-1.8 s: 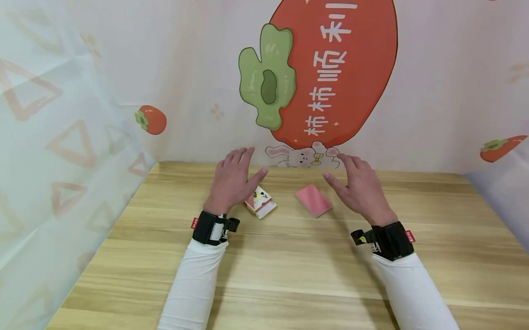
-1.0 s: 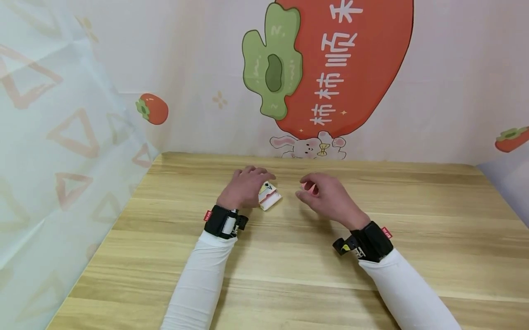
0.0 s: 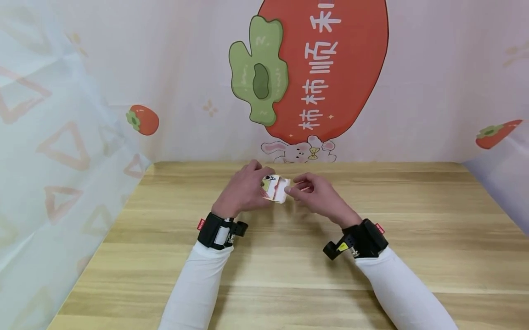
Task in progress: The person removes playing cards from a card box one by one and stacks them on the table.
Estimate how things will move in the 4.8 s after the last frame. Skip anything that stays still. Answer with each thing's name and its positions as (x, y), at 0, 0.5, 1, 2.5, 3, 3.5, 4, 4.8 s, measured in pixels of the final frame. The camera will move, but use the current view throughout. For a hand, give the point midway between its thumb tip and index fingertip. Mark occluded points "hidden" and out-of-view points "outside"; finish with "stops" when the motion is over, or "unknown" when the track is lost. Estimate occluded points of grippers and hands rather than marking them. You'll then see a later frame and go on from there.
playing card box: (273, 188) (281, 181) (282, 178) (289, 187) (288, 188) (285, 185) (281, 183) (285, 188)
left hand: (269, 189) (277, 182) (281, 181) (288, 188) (286, 190) (282, 186) (278, 183) (283, 191)
right hand: (285, 188) (286, 181) (292, 176) (294, 185) (293, 186) (297, 182) (307, 176) (293, 195)

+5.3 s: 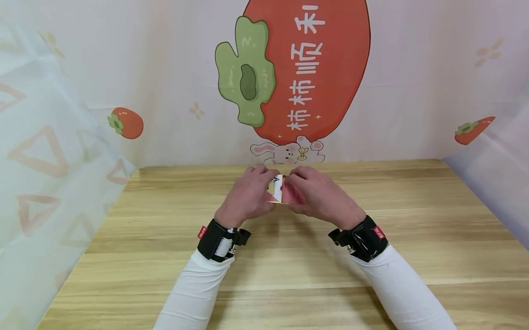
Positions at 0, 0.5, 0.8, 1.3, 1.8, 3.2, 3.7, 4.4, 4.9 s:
playing card box: (275, 189) (268, 187) (261, 184) (250, 179) (250, 178) stops
red-backed playing card: (290, 192) (287, 189) (297, 187) (301, 175) (301, 175) (296, 188) stops
left hand: (273, 191) (265, 189) (253, 185) (240, 182) (241, 182) (244, 182) stops
right hand: (284, 196) (286, 196) (292, 191) (296, 178) (298, 178) (297, 190) stops

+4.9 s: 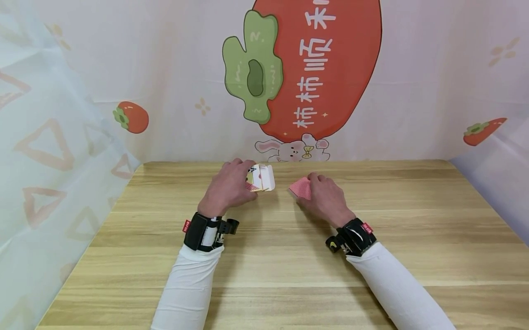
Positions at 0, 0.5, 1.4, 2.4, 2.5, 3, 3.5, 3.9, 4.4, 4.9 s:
playing card box: (259, 178) (259, 178) (260, 179) (261, 179) (261, 179) (262, 180) (261, 180) (263, 182) (271, 183) (277, 183)
left hand: (250, 180) (251, 180) (251, 181) (252, 181) (252, 182) (252, 182) (253, 183) (256, 185) (269, 188) (276, 186)
right hand: (300, 190) (301, 189) (300, 189) (300, 191) (300, 191) (300, 191) (299, 190) (291, 187) (280, 189) (283, 187)

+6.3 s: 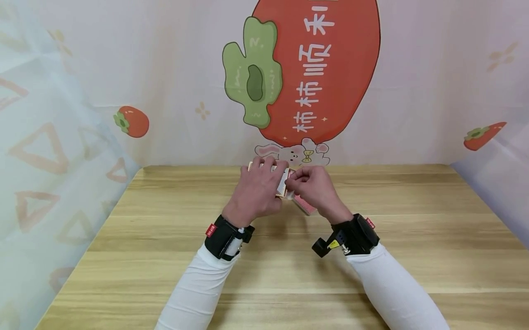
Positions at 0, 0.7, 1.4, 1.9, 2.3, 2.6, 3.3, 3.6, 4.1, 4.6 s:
playing card box: (281, 182) (274, 182) (273, 185) (274, 186) (272, 186) (266, 186) (258, 182) stops
red-backed playing card: (290, 182) (287, 184) (289, 186) (290, 189) (288, 190) (290, 189) (301, 182) (298, 187) stops
left hand: (277, 183) (271, 183) (269, 186) (269, 188) (267, 190) (262, 189) (249, 184) stops
right hand: (284, 183) (286, 185) (284, 187) (279, 193) (282, 195) (287, 195) (294, 190) stops

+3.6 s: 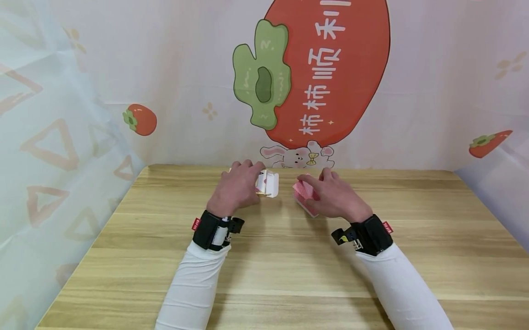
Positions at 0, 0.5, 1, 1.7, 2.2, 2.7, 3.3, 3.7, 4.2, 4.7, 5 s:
red-backed playing card: (304, 189) (303, 191) (303, 192) (302, 194) (302, 194) (302, 195) (301, 195) (301, 194) (301, 195) (303, 196) (312, 208)
right hand: (297, 193) (297, 192) (300, 193) (302, 200) (303, 200) (303, 202) (303, 202) (303, 202) (303, 203) (303, 195) (299, 185)

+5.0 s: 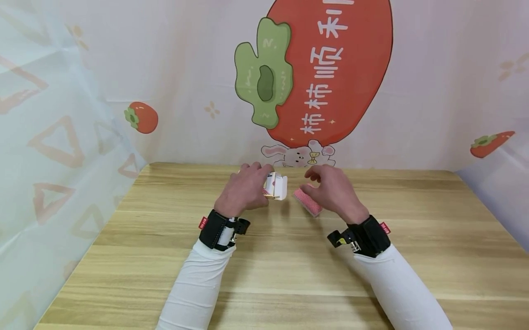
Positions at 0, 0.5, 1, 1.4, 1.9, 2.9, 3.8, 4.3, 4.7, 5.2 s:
playing card box: (274, 185) (278, 185) (284, 188) (285, 188) (279, 186) stops
red-backed playing card: hidden hidden (292, 186) (293, 187) (295, 188) (297, 192) (297, 192) (300, 191) (309, 185) (312, 188)
left hand: (264, 188) (272, 188) (280, 189) (281, 190) (276, 188) (275, 192) (275, 191) (271, 190) stops
right hand: (300, 184) (286, 187) (287, 192) (289, 193) (297, 192) (288, 197) (290, 198) (297, 195) (306, 191) (310, 190)

